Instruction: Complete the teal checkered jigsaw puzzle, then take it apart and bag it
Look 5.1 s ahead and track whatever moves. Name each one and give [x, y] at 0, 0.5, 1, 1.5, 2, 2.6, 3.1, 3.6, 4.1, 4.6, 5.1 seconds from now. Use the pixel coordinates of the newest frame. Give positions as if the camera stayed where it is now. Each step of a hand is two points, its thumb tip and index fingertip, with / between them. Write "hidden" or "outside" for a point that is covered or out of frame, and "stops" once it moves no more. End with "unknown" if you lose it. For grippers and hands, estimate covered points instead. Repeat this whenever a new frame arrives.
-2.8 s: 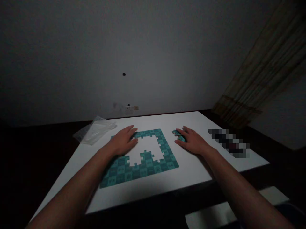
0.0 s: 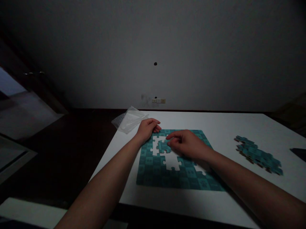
teal jigsaw piece: [164, 146] [159, 150] [160, 145] [162, 140] [192, 144] [201, 160] [176, 157] [170, 160] stops
left hand: [160, 122]/[160, 124] [161, 125]/[163, 126] [160, 125]/[163, 126] [153, 115]/[158, 121] [158, 117]/[160, 123] [158, 118]/[161, 124] [159, 119]/[162, 124] stops
right hand: [169, 145]/[165, 142] [162, 149]/[160, 146] [163, 144]/[161, 141] [165, 140]/[164, 136] [197, 144]/[195, 143] [205, 159]/[203, 157] [182, 154]/[178, 152] [177, 159]/[172, 157] [175, 164]/[171, 157] [173, 167]/[163, 154] [245, 130]/[233, 124]

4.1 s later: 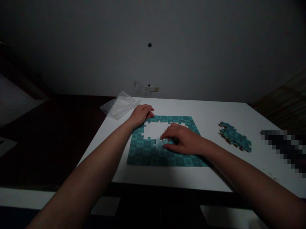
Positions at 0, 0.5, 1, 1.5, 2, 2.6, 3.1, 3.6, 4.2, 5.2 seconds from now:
teal jigsaw piece: hidden hidden hidden [223, 123] [184, 110] [169, 119] [158, 113] [152, 111] [163, 120] [167, 123]
left hand: [152, 107]/[154, 111] [152, 107]/[154, 111] [152, 107]/[154, 111] [153, 107]/[153, 111] [156, 111]/[156, 113] [167, 120]/[165, 118] [156, 111]/[154, 112] [150, 110]/[148, 109] [159, 119]/[157, 118] [150, 113]/[152, 114]
right hand: [164, 147]/[161, 141] [162, 150]/[153, 138] [228, 116]/[219, 111] [218, 126]/[217, 123] [182, 118]/[181, 103] [171, 120]/[168, 109] [184, 110]/[178, 109] [181, 114]/[177, 112] [172, 120]/[168, 118] [171, 124]/[167, 120]

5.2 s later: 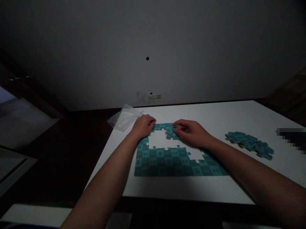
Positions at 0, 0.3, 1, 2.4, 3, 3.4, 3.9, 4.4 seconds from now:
teal jigsaw piece: [171, 130] [171, 131] [178, 132] [192, 150] [193, 146] [181, 133] [157, 133] [155, 132]
left hand: [154, 122]/[156, 122] [150, 122]/[152, 121] stops
right hand: [175, 131]/[171, 127] [176, 131]/[171, 127] [180, 133]/[176, 129] [194, 152]/[190, 147] [193, 148]/[189, 144] [181, 132]/[179, 128] [160, 134]/[159, 131] [155, 133]/[155, 132]

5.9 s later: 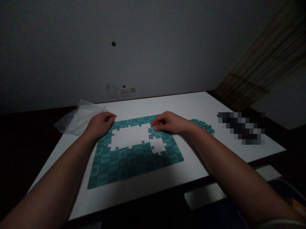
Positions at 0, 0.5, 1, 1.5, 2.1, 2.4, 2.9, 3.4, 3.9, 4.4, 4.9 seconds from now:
teal jigsaw piece: hidden hidden hidden hidden [189, 123] [188, 116] [147, 121] [145, 121] [141, 126] [152, 144] [159, 146]
right hand: [154, 131]/[151, 129] [155, 132]/[151, 129] [156, 136]/[152, 130] [169, 106]/[166, 108] [191, 130]/[185, 122] [187, 123]/[189, 121] [148, 121]/[147, 120] [150, 123]/[147, 122] [144, 126]/[142, 124] [158, 144]/[155, 140] [160, 145]/[158, 142]

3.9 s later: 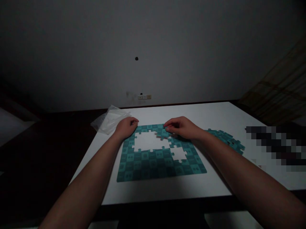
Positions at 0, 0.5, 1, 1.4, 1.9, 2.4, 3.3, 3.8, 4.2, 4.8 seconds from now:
teal jigsaw piece: [162, 132] [173, 150] [179, 153] [180, 153] [165, 130] [140, 141] [151, 144] [151, 143] [152, 144] [151, 129]
right hand: [165, 131]/[162, 129] [179, 151]/[175, 146] [181, 152]/[178, 148] [182, 153]/[178, 149] [168, 131]/[168, 127] [141, 139]/[141, 139] [152, 143]/[151, 141] [154, 145]/[151, 141] [154, 146]/[153, 142] [151, 129]/[151, 126]

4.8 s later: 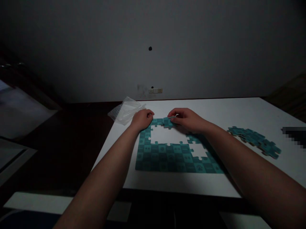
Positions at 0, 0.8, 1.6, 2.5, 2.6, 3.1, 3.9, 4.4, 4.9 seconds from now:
teal jigsaw piece: [168, 122] [167, 124] [166, 123] [177, 113] [178, 121] [178, 128] stops
left hand: [151, 116]/[154, 115] [151, 116]/[154, 115] [151, 116]/[154, 115] [151, 116]/[153, 115] [151, 116]/[153, 115] [151, 116]/[153, 115] [151, 116]/[153, 115] [163, 119]/[164, 117] [174, 132]/[176, 127]
right hand: [168, 121]/[168, 119] [172, 126]/[167, 121] [170, 125]/[167, 120] [180, 114]/[180, 111] [180, 120]/[180, 117] [180, 128]/[179, 127] [180, 132]/[179, 129] [188, 121]/[186, 121] [239, 139]/[230, 126]

